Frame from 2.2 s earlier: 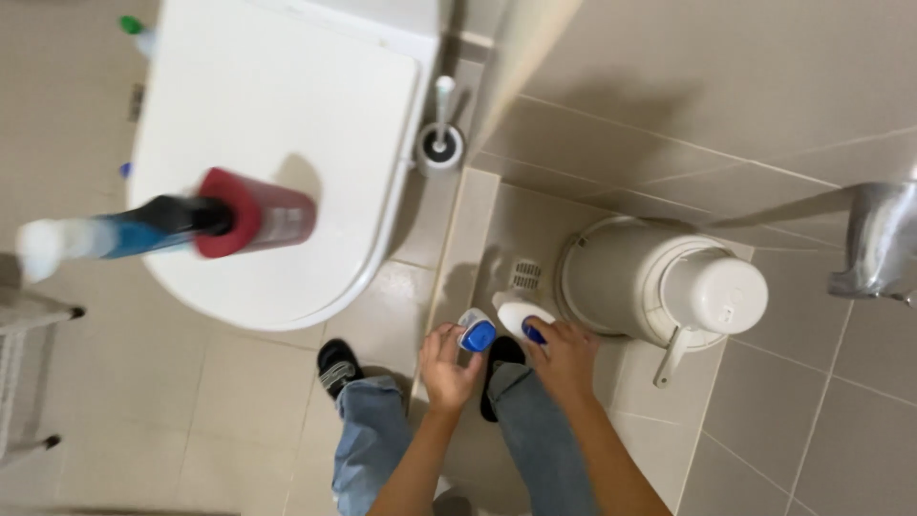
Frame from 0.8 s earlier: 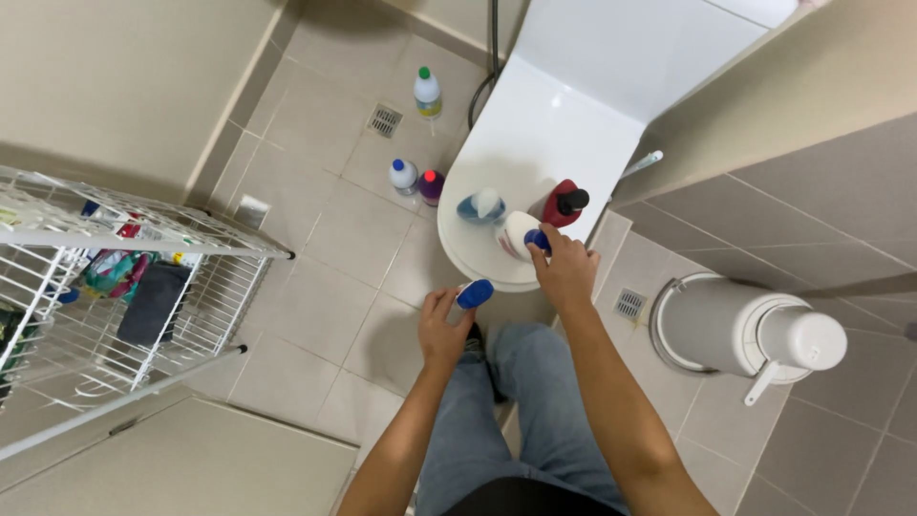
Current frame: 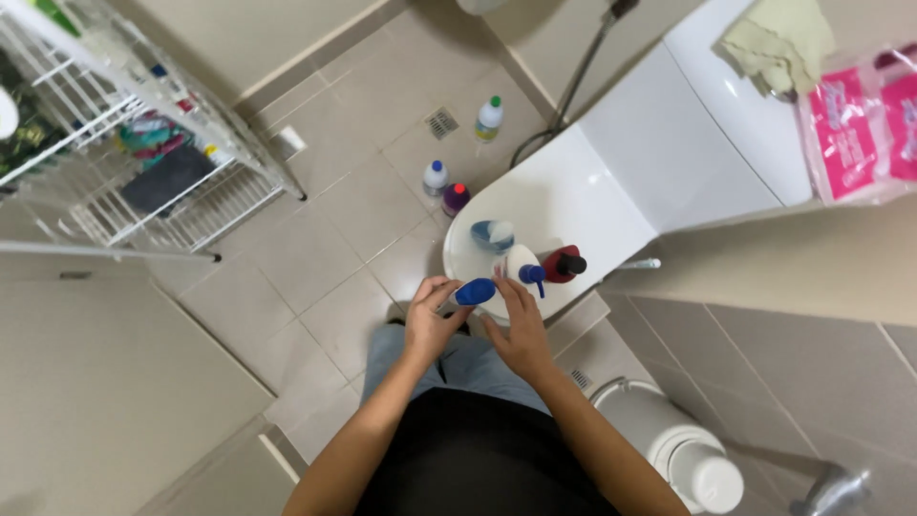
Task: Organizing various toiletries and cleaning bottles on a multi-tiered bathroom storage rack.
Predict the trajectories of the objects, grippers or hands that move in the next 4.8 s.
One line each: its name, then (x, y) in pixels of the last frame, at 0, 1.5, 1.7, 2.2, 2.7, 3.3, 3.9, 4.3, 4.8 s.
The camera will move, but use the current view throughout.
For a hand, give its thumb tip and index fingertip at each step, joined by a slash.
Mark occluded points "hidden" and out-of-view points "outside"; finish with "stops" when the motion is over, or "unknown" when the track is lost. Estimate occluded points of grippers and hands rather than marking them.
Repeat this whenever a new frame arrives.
white shampoo bottle with blue cap: (464, 297) (129, 240) (113, 203) (17, 105) outside outside outside outside outside
left hand: (469, 307)/(462, 283) (148, 286)/(147, 266) (147, 251)/(148, 235) (54, 153)/(77, 154) (28, 101)/(71, 112) (70, 132)/(69, 104) (55, 132)/(75, 128) (38, 124)/(39, 92) (20, 92)/(6, 62)
right hand: (485, 319)/(497, 278) (121, 222)/(119, 202) (96, 182)/(93, 163) (36, 113)/(40, 84) outside/(0, 41) outside outside outside outside

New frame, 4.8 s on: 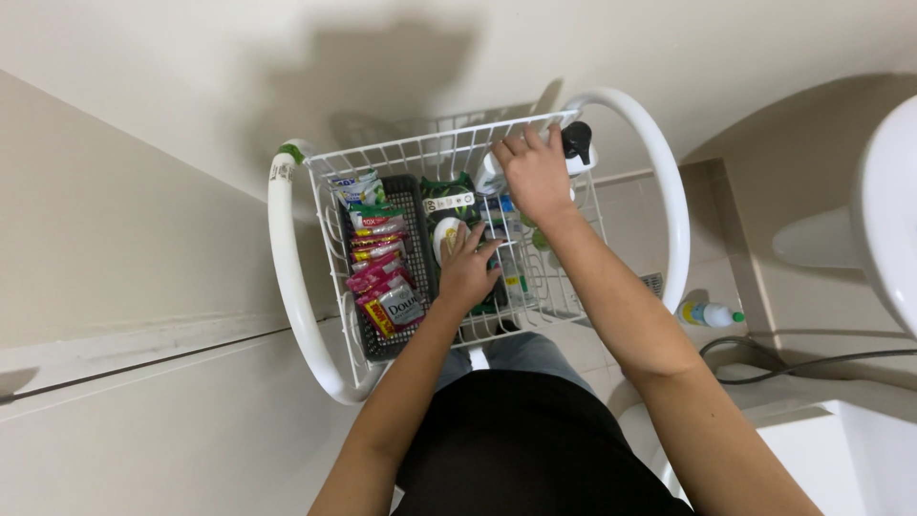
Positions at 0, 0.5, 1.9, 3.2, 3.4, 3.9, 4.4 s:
white shampoo bottle with blue cap: (493, 178) (491, 179) (512, 185) stops
blue bottle with white pump: (767, 510) (767, 510) (767, 510) (777, 503) (785, 501) (756, 502) (637, 497)
left hand: (500, 272)/(499, 243) (505, 259)/(500, 225) outside/(752, 505) (755, 501)/(758, 485) (747, 510)/(768, 479) (747, 513)/(761, 479) (642, 510)/(638, 469)
right hand: (516, 166)/(498, 144) (506, 186)/(499, 146) outside/(755, 515) (794, 515)/outside (811, 514)/outside outside outside/(675, 515)

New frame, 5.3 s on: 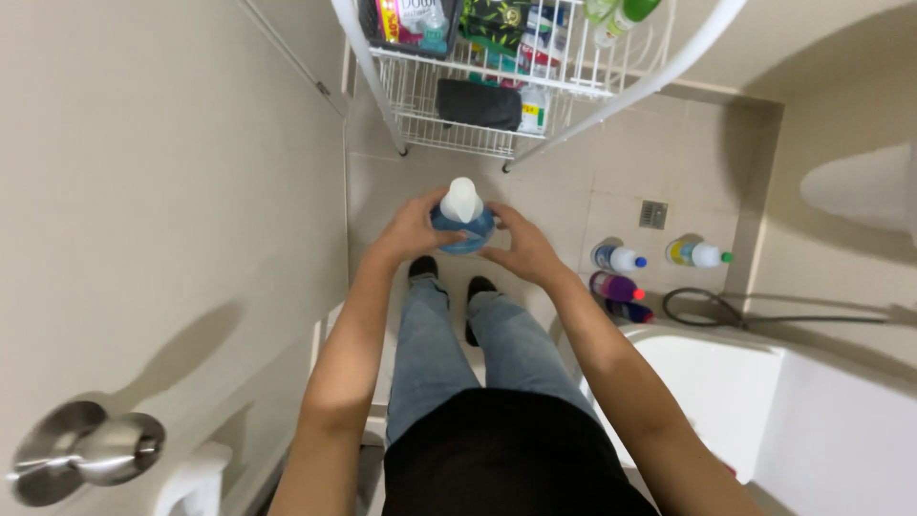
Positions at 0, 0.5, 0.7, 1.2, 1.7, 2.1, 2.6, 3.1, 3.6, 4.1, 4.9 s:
blue bottle with white pump: (461, 222) (454, 185) (449, 179) (452, 142) (438, 77) (422, 31) (425, 7) outside (426, 20) stops
left hand: (464, 240)/(453, 191) (458, 196)/(452, 154) (452, 186)/(440, 148) (452, 161)/(435, 127) (433, 136)/(422, 113) (441, 100)/(433, 80) (445, 72)/(430, 48) (442, 70)/(429, 47) (436, 82)/(428, 62) (440, 168)/(434, 151) (550, 411)/(546, 402)
right hand: (482, 256)/(488, 204) (465, 208)/(468, 164) (461, 205)/(467, 173) (463, 162)/(471, 144) (441, 94)/(451, 73) (425, 53)/(435, 19) (427, 26)/outside (434, 10)/outside (435, 37)/(454, 18) (436, 167)/(436, 151) (567, 429)/(569, 416)

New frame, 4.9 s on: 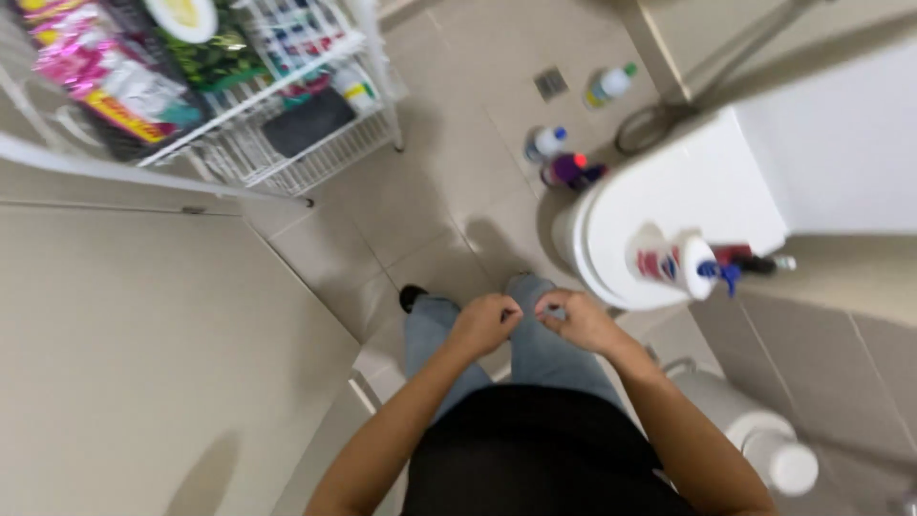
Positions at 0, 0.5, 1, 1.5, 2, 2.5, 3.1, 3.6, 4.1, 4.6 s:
white bottle with blue pump: (678, 264) (678, 264) (677, 252) (635, 230) (471, 253) (391, 284) (355, 232) (333, 183) (247, 166) (175, 38)
left hand: (521, 315)/(516, 310) (644, 315)/(652, 295) (675, 328)/(675, 311) (616, 305)/(609, 276) (484, 282)/(444, 235) (406, 302)/(375, 269) (358, 248)/(320, 227) (338, 207)/(280, 182) (227, 172)/(176, 150) (141, 26)/(67, 15)
right hand: (540, 318)/(536, 307) (691, 320)/(691, 302) (701, 259)/(715, 247) (676, 244)/(675, 229) (501, 275)/(488, 256) (388, 317)/(368, 305) (366, 241)/(334, 206) (342, 198)/(307, 144) (255, 65)/(229, 32) outside

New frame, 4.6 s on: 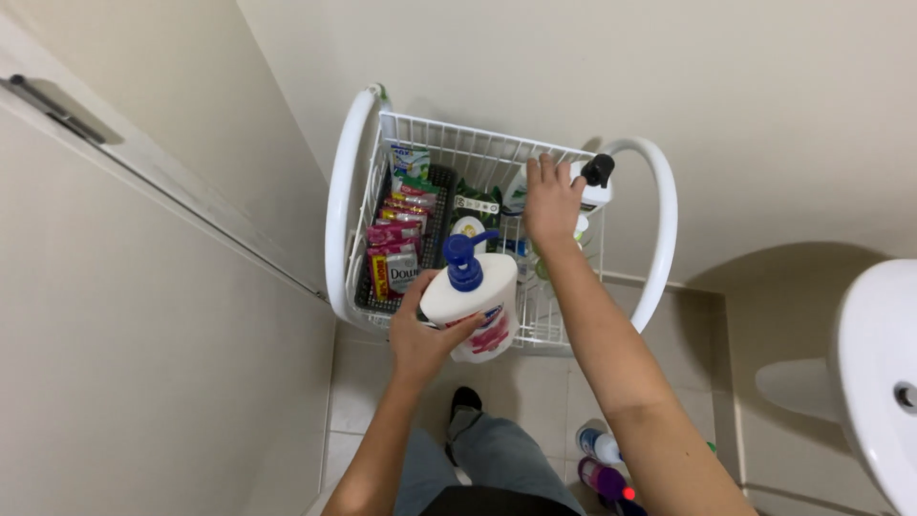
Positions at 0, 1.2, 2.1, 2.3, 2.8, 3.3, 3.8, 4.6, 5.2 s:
white shampoo bottle with blue cap: (521, 188) (536, 280) (527, 273) (525, 273) (516, 267) (517, 264) (516, 265) (520, 256) (521, 255)
white bottle with blue pump: (474, 304) (522, 189) (524, 192) (529, 198) (535, 196) (532, 204) stops
left hand: (481, 318)/(442, 275) (538, 191)/(505, 155) (549, 202)/(506, 183) (543, 221)/(513, 175) (566, 170)/(556, 143) (559, 177)/(582, 145) (565, 198)/(546, 195) (532, 231)/(520, 179) (519, 236)/(510, 187)
right hand: (538, 190)/(533, 160) (537, 287)/(551, 254) (536, 284)/(535, 249) (538, 282)/(536, 248) (536, 276)/(534, 244) (538, 273)/(529, 238) (534, 273)/(528, 239) (535, 264)/(534, 229) (535, 264)/(534, 229)

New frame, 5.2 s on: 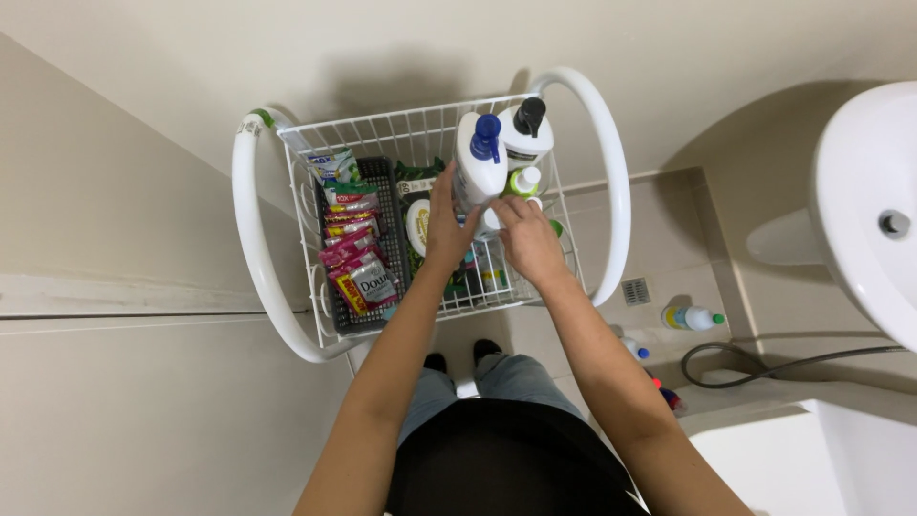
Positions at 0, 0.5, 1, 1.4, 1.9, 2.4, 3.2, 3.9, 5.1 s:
red bottle with black pump: hidden hidden outside outside outside outside outside outside (503, 348)
left hand: (480, 209)/(452, 163) (483, 252)/(459, 215) (517, 372)/(521, 342) (558, 473)/(554, 465) outside outside outside outside/(681, 501) (504, 417)/(484, 321)
right hand: (503, 236)/(491, 202) (507, 242)/(503, 204) (528, 376)/(530, 354) (564, 486)/(570, 484) outside outside outside outside (526, 409)/(527, 367)

